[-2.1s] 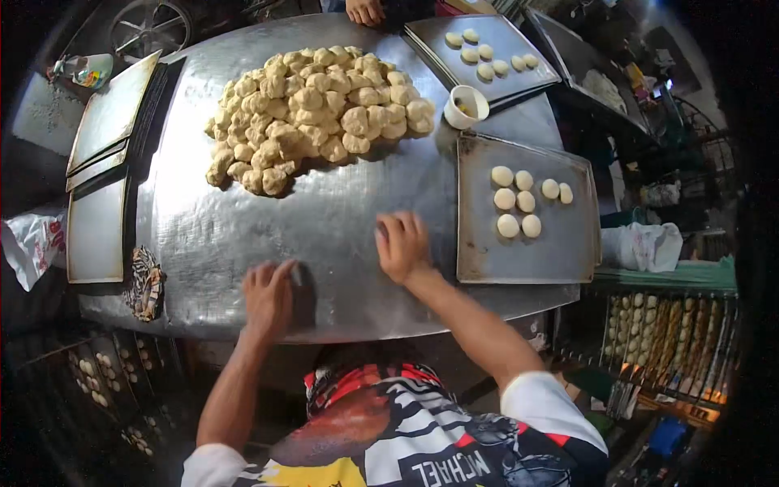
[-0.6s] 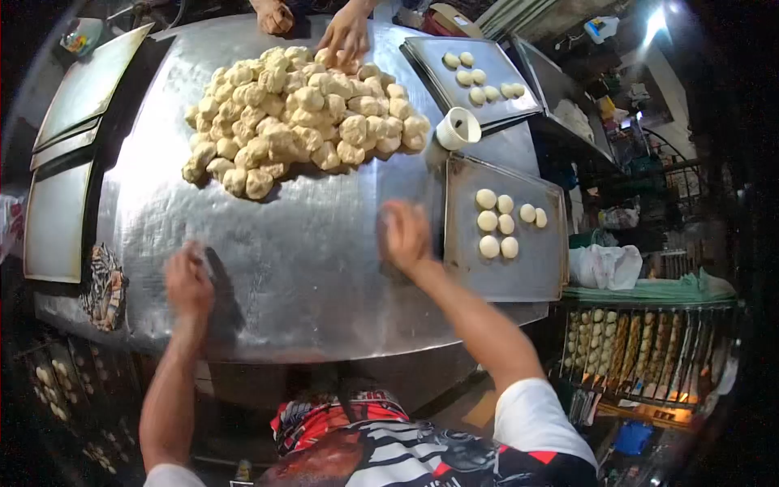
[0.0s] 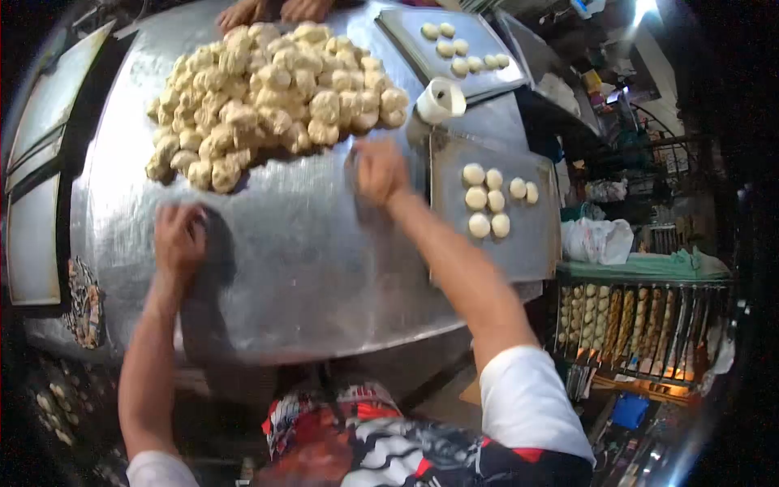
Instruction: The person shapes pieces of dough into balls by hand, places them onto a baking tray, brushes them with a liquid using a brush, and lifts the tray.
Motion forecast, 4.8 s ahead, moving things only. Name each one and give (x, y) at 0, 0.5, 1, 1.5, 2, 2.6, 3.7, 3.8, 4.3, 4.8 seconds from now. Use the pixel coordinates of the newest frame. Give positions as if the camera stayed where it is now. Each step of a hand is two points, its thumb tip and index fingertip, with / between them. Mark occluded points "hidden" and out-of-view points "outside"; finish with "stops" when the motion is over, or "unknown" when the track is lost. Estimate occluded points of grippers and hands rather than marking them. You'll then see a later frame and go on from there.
smooth dough ball: (181, 231) (163, 223) (167, 259) (174, 257) (169, 261) (528, 219) (519, 211) stops
smooth dough ball: (376, 164) (384, 160) (385, 190) (378, 186) (377, 186) (534, 215) stops
left hand: (191, 223)/(199, 208) (168, 217)/(168, 207) (150, 219)/(138, 209) (171, 216)/(146, 192) (157, 238)/(150, 223) (535, 219)/(532, 208) (271, 223)/(212, 155) (194, 71)/(155, 26) (216, 250)/(189, 235) (166, 149)/(166, 137)
right hand: (366, 151)/(359, 135) (369, 155)/(368, 149) (378, 189)/(377, 180) (367, 146)/(372, 145) (379, 153)/(381, 147) (545, 219)/(547, 208) (187, 21)/outside (357, 136)/(341, 77) (402, 321)/(397, 305) (311, 230)/(311, 221)

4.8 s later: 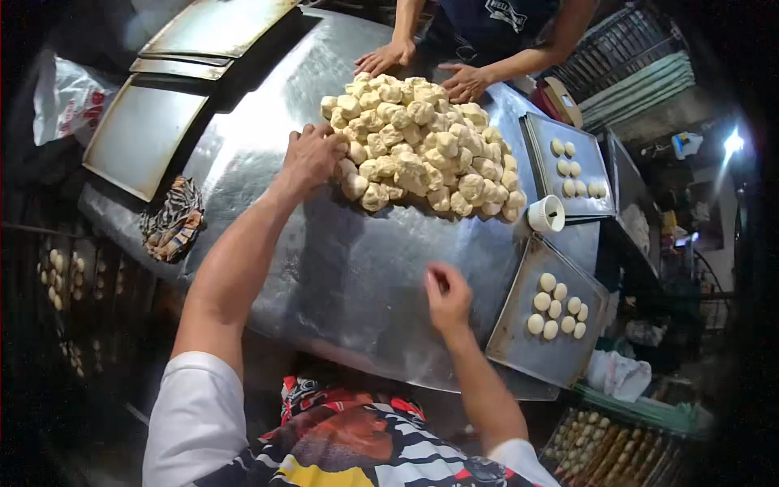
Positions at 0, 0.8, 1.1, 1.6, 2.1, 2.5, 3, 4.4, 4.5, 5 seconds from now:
smooth dough ball: (319, 149) (338, 283) (283, 289) (296, 279) (305, 264) (304, 255) (318, 217) (304, 239) stops
smooth dough ball: hidden (456, 318) (469, 318) (462, 330) (468, 301) (472, 295) (486, 255) (490, 284) stops
left hand: (337, 149)/(340, 139) (354, 287)/(373, 268) (295, 273)/(299, 251) (307, 264)/(316, 257) (316, 256)/(322, 245) (312, 237)/(321, 225) (328, 215)/(345, 201) (426, 400)/(422, 384) (411, 446)/(409, 424) outside/(509, 456)
right hand: (429, 275)/(431, 268) (443, 310)/(441, 302) (456, 309)/(453, 299) (447, 322)/(448, 302) (445, 293)/(448, 279) (454, 283)/(454, 269) (479, 244)/(475, 234) outside (323, 435)/(286, 412) (228, 421)/(214, 408)

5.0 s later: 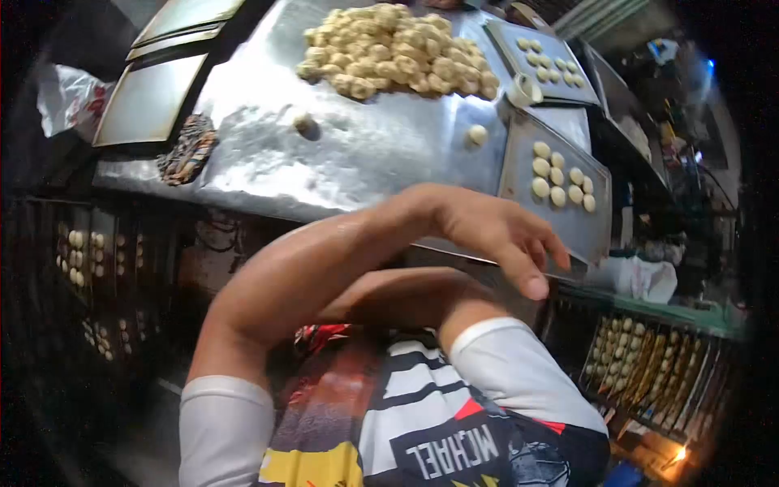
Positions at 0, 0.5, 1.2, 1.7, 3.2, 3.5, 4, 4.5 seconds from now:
smooth dough ball: (303, 123) (303, 124) (307, 139) (310, 136) (578, 219) (578, 219) (579, 218) (576, 212)
smooth dough ball: (477, 135) (481, 135) (474, 137) (471, 135) (593, 221) (593, 221) (590, 221) (588, 217)
left hand: (522, 288)/(542, 250) (315, 125)/(313, 112) (320, 109)/(306, 90) (321, 103)/(309, 85) (588, 182)/(584, 168) (596, 195)/(593, 177) (586, 223)/(591, 210) (546, 202)/(553, 187)
right hand: (246, 310)/(232, 300) (477, 133)/(472, 118) (476, 107)/(475, 113) (465, 102)/(473, 100) (590, 187)/(592, 174) (604, 202)/(608, 192) (592, 225)/(598, 217) (572, 210)/(578, 199)

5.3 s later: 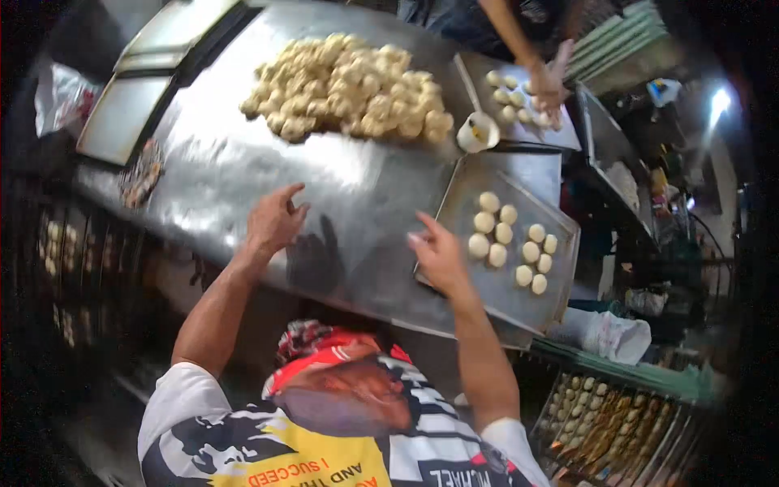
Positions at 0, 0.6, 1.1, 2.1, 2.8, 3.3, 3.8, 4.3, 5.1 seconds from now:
left hand: (307, 214)/(302, 194) (235, 339)/(229, 333) (219, 366)/(218, 365) (30, 261)/(23, 269) (74, 167)/(70, 158) (211, 337)/(212, 327) (351, 195)/(356, 188) (394, 183)/(400, 180) (248, 109)/(246, 96)
right hand: (410, 239)/(415, 218) (315, 275)/(285, 255) (206, 189)/(188, 176) (435, 383)/(434, 375) (383, 391)/(387, 387) (406, 395)/(408, 390) (428, 311)/(431, 305) (416, 289)/(418, 283) (348, 225)/(353, 220)

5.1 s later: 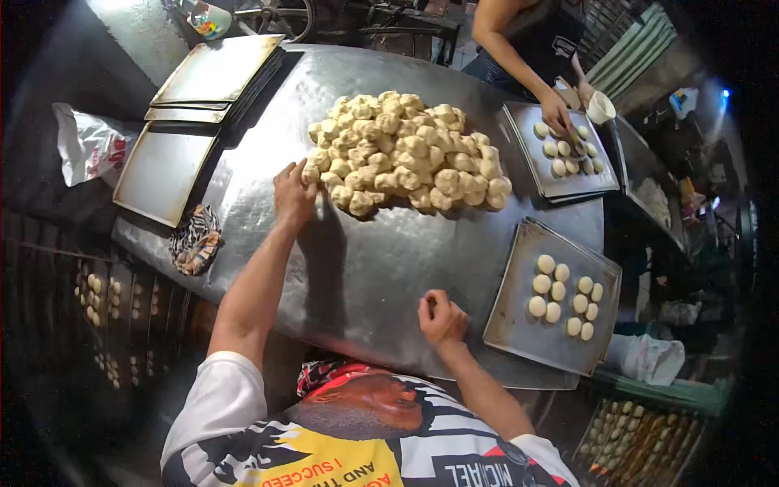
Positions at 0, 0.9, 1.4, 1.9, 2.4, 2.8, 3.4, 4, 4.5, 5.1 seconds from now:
rough dough lump: (307, 177) (294, 190) (298, 268) (306, 264) (317, 275) (332, 279) (334, 278) (321, 295) (315, 270) (315, 270)
left hand: (310, 181)/(307, 166) (306, 175)/(302, 173) (325, 268)/(316, 258) (325, 267)/(317, 256) (329, 281)/(319, 255) (344, 297)/(350, 278) (344, 295)/(351, 278) (342, 309)/(347, 290) (328, 412)/(323, 397) (284, 351)/(287, 342)
right hand: (425, 302)/(429, 297) (427, 302)/(433, 302) (433, 311)/(436, 301) (431, 307)/(435, 299) (423, 328)/(436, 315) (403, 400)/(425, 387) (479, 459)/(493, 445) (461, 443)/(467, 440) (486, 409)/(485, 412) (454, 399)/(456, 398)

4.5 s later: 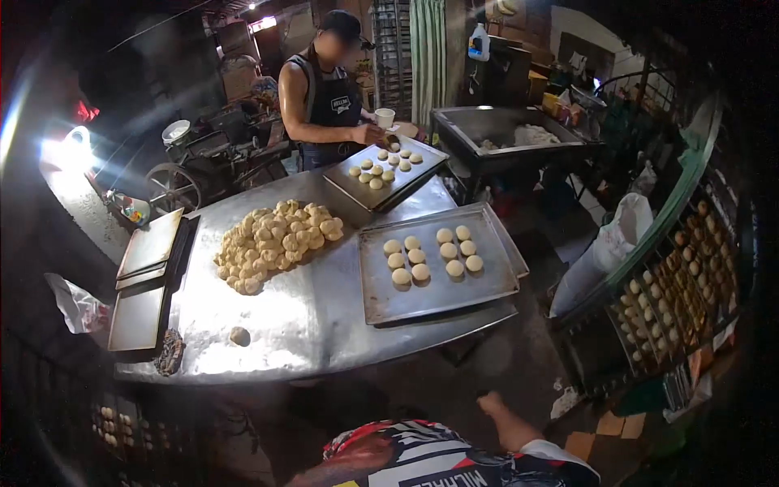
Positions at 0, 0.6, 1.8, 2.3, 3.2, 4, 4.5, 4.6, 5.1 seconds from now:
white plastic cup: (385, 118) (385, 118) (385, 118) (385, 118) (385, 118) (385, 118) (385, 118) (385, 118) (362, 229)
small pastry brush: (387, 142) (387, 142) (387, 142) (387, 142) hidden hidden hidden hidden (354, 218)
left hand: (308, 455)/(299, 444) (231, 389)/(230, 380) (284, 402)/(259, 382) (293, 451)/(290, 449) (291, 439)/(289, 441) (337, 364)/(346, 364) (257, 251)/(268, 238) (351, 305)/(359, 290) (357, 215)/(345, 187)
right hand: (480, 399)/(483, 402) (437, 408)/(442, 407) (467, 390)/(474, 387) (462, 430)/(467, 433) (450, 424)/(454, 421) (362, 396)/(326, 373) (365, 227)/(306, 190) (384, 186)/(333, 137) (387, 291)/(385, 285)

